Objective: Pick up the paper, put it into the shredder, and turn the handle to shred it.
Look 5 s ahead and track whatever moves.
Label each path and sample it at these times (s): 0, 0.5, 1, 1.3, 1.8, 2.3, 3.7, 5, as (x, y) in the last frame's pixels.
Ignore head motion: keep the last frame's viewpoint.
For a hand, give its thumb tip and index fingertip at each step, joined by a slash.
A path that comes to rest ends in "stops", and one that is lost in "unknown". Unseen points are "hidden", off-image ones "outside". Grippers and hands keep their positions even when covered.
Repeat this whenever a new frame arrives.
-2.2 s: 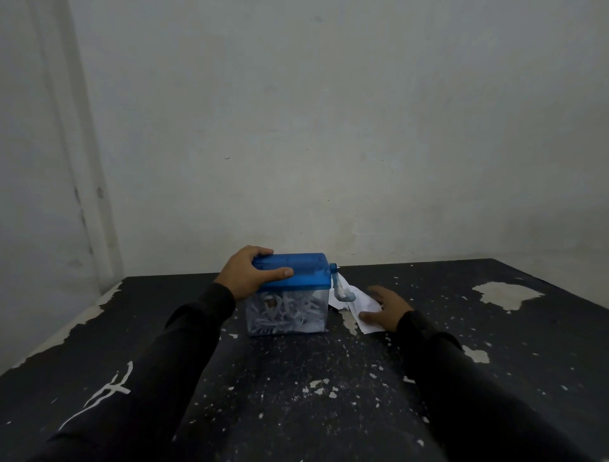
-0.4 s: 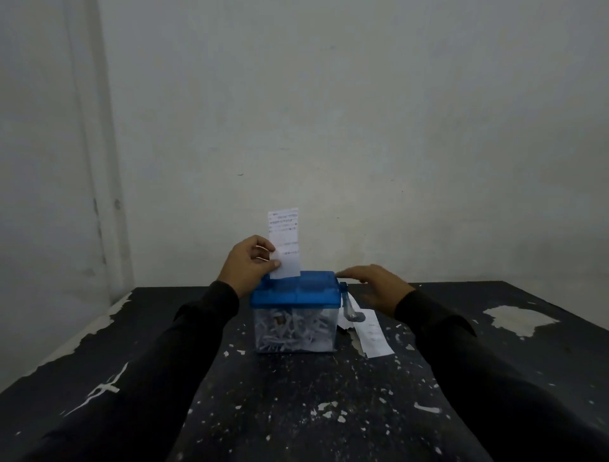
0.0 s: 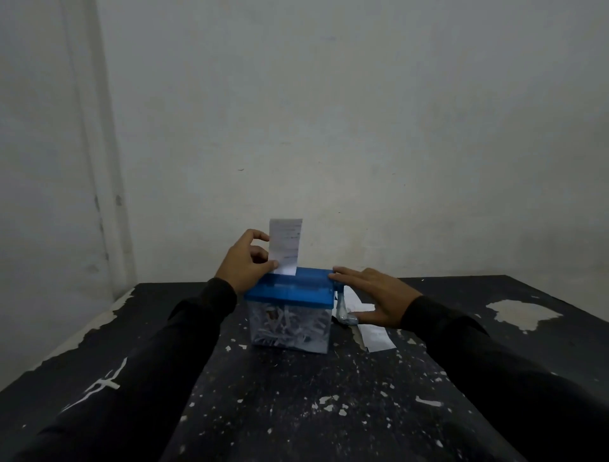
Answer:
shredder crank handle: (343, 309) (348, 282) (345, 268) (343, 291) (344, 269) (343, 300) (351, 290) (344, 265)
white paper slip: (285, 247) (282, 246) (284, 261) (284, 261) (284, 261) (284, 261) hidden hidden
white paper slip: (375, 334) (375, 334) (375, 334) (375, 334) (375, 334) (375, 334) (375, 334) (375, 317)
left hand: (277, 262)/(268, 243) (278, 265)/(270, 243) (300, 279)/(285, 265) (302, 290)/(290, 278) (303, 288)/(283, 274) (303, 288)/(285, 277) (303, 286)/(283, 265) (304, 287)/(282, 266)
right hand: (344, 318)/(329, 272) (338, 281)/(330, 275) (336, 245)/(348, 249) (345, 285)/(345, 304) (349, 251)/(345, 268) (348, 297)/(348, 317) (359, 284)/(364, 312) (364, 323)/(379, 320)

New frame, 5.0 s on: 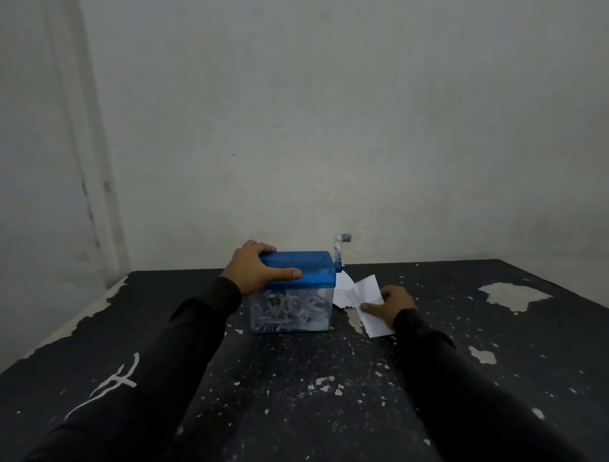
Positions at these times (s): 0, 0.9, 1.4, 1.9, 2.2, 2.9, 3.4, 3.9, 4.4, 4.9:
shredder crank handle: (340, 249) (340, 249) (339, 247) (338, 246) (338, 247) (337, 266) (338, 266) (338, 252) (340, 283) (340, 252)
white paper slip: (370, 301) (373, 271) (302, 233) (267, 220) (273, 223) (275, 227) (278, 239) stops
left hand: (300, 271)/(277, 252) (300, 273)/(279, 240) (299, 240)/(299, 228) (264, 233)/(264, 223) (267, 236)/(264, 226) (273, 245)/(261, 230) (301, 266)/(288, 256) (297, 266)/(281, 254) stops
right hand: (359, 307)/(374, 304) (383, 250)/(390, 249) (315, 222)/(313, 219) (308, 264)/(337, 231) (306, 267)/(339, 230) (305, 278)/(336, 281) (302, 278)/(339, 284) (342, 233)/(344, 236) (346, 280)/(348, 305) (343, 225)/(346, 252)

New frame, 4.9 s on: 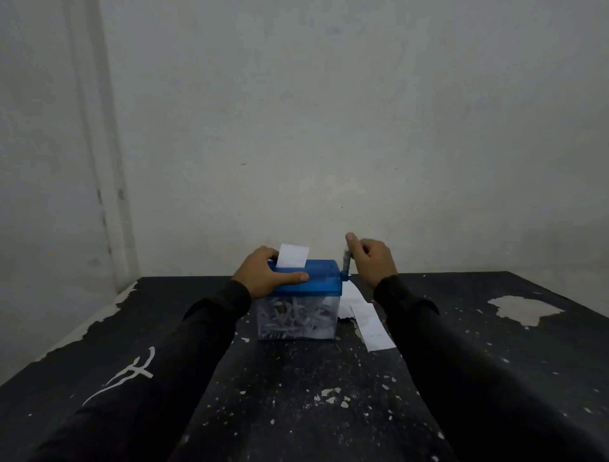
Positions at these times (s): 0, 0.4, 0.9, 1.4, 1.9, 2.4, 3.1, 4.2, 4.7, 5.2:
shredder crank handle: (347, 262) (348, 279) (354, 277) (348, 266) (350, 281) (351, 295) (351, 295) (351, 295) (349, 281) (350, 281)
white paper slip: (373, 327) (373, 327) (373, 327) (373, 327) (373, 327) (376, 336) (383, 286) (283, 229) (291, 235) (292, 245)
left hand: (305, 276)/(285, 264) (307, 278)/(289, 266) (306, 277)/(287, 262) (306, 278)/(289, 261) (306, 277)/(288, 261) (307, 277)/(288, 260) (308, 277)/(287, 249) (281, 247)/(284, 243) (286, 256)/(287, 252) (313, 274)/(297, 256)
right hand: (350, 235)/(353, 262) (345, 271)/(350, 290) (361, 276)/(357, 287) (347, 242)/(353, 254) (349, 286)/(354, 295) (348, 320)/(371, 319) (382, 265)/(390, 261) (327, 259)/(337, 251) (328, 278)/(339, 268) (326, 278)/(346, 278)

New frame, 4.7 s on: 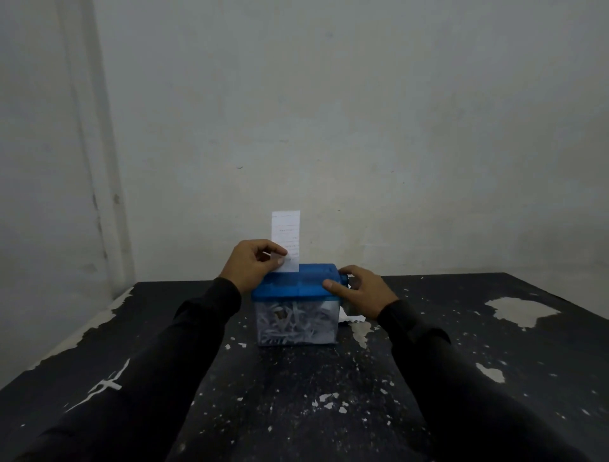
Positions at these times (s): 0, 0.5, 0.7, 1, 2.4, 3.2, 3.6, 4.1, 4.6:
blue-lidded paper shredder: (298, 305) (299, 304) (299, 305) (299, 304) (300, 304) (299, 305) (298, 307) (289, 304) (276, 303)
shredder crank handle: (346, 285) (348, 284) (346, 278) (347, 262) (348, 278) (346, 262) (345, 275) (338, 296) (324, 266)
left hand: (283, 260)/(284, 255) (310, 278)/(294, 260) (311, 281)/(301, 264) (310, 280)/(298, 264) (308, 282)/(293, 272) (306, 284)/(292, 269) (308, 284)/(292, 268) (299, 279)/(282, 264) (285, 279)/(268, 264)
right hand: (325, 281)/(336, 271) (323, 281)/(344, 281) (324, 274)/(351, 275) (357, 247)/(354, 252) (347, 275)/(346, 284) (346, 237)/(351, 258) (341, 261)/(349, 276) (342, 293)/(350, 312) (349, 270)/(346, 283)

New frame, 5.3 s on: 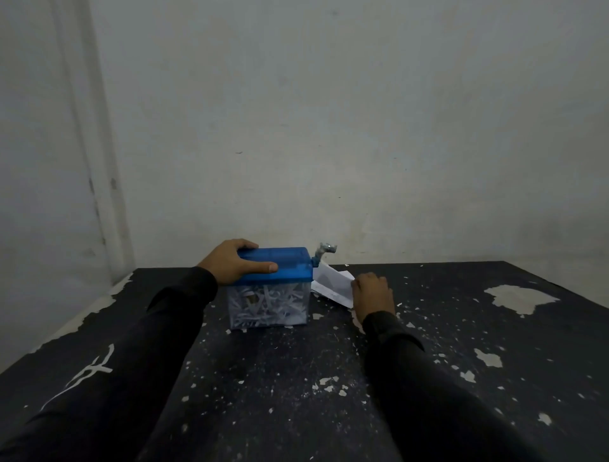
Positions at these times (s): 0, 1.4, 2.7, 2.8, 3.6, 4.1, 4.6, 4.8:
shredder crank handle: (323, 251) (323, 251) (316, 255) (317, 255) (318, 262) (320, 277) (318, 254) (320, 270)
white paper slip: (334, 284) (327, 205) (247, 220) (250, 222) (245, 234) (242, 243) stops
left hand: (277, 264)/(261, 249) (272, 251)/(263, 248) (243, 238)/(244, 241) (245, 240)/(246, 243) (264, 252)/(254, 253) (272, 258)/(261, 245) (269, 261)/(257, 253) (270, 261)/(260, 255)
right hand: (355, 287)/(357, 286) (357, 228)/(355, 230) (316, 245)/(318, 242) (318, 246)/(319, 244) (317, 252)/(316, 263) (331, 279)/(327, 299) (318, 234)/(323, 242) (321, 264)/(322, 281)

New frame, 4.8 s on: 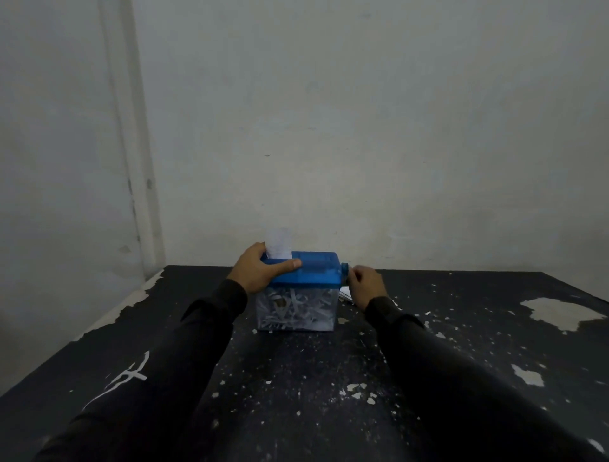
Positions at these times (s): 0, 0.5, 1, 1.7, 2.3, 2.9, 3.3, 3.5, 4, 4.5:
shredder crank handle: (346, 274) (348, 258) (346, 283) (347, 256) (348, 269) stops
white paper slip: (368, 298) (368, 298) (368, 298) (368, 298) (364, 299) (365, 297) (378, 257) (376, 247) (326, 209) (289, 216)
left hand: (297, 264)/(287, 257) (297, 262)/(287, 254) (296, 262)/(285, 252) (296, 262)/(285, 250) (295, 262)/(285, 250) (295, 262)/(284, 250) (301, 259)/(288, 251) (300, 258)/(289, 250) (310, 236)/(316, 232) (276, 242)/(275, 238)
right hand: (348, 268)/(347, 285) (356, 247)/(350, 265) (350, 282)/(352, 300) (347, 237)/(354, 245) (380, 311)/(386, 311) (381, 309)/(383, 311) (397, 252)/(392, 250) (386, 238)/(383, 237) (326, 205)/(342, 181) (322, 217)/(334, 208)

